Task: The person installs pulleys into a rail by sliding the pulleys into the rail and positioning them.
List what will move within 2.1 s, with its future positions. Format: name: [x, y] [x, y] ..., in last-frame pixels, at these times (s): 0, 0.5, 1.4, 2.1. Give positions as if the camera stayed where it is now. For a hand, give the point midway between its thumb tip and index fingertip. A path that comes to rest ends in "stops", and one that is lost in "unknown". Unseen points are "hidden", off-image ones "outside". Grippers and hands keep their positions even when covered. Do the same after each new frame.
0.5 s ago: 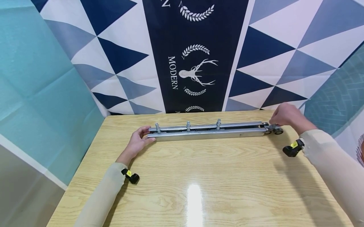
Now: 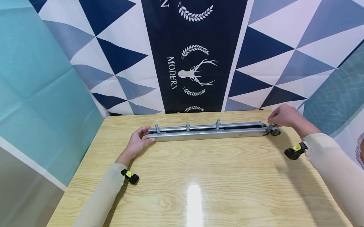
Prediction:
metal pulley with wheels and bolt: [271, 129] [272, 129] [262, 127] hidden
right hand: [275, 122] [276, 119] [265, 118] unknown

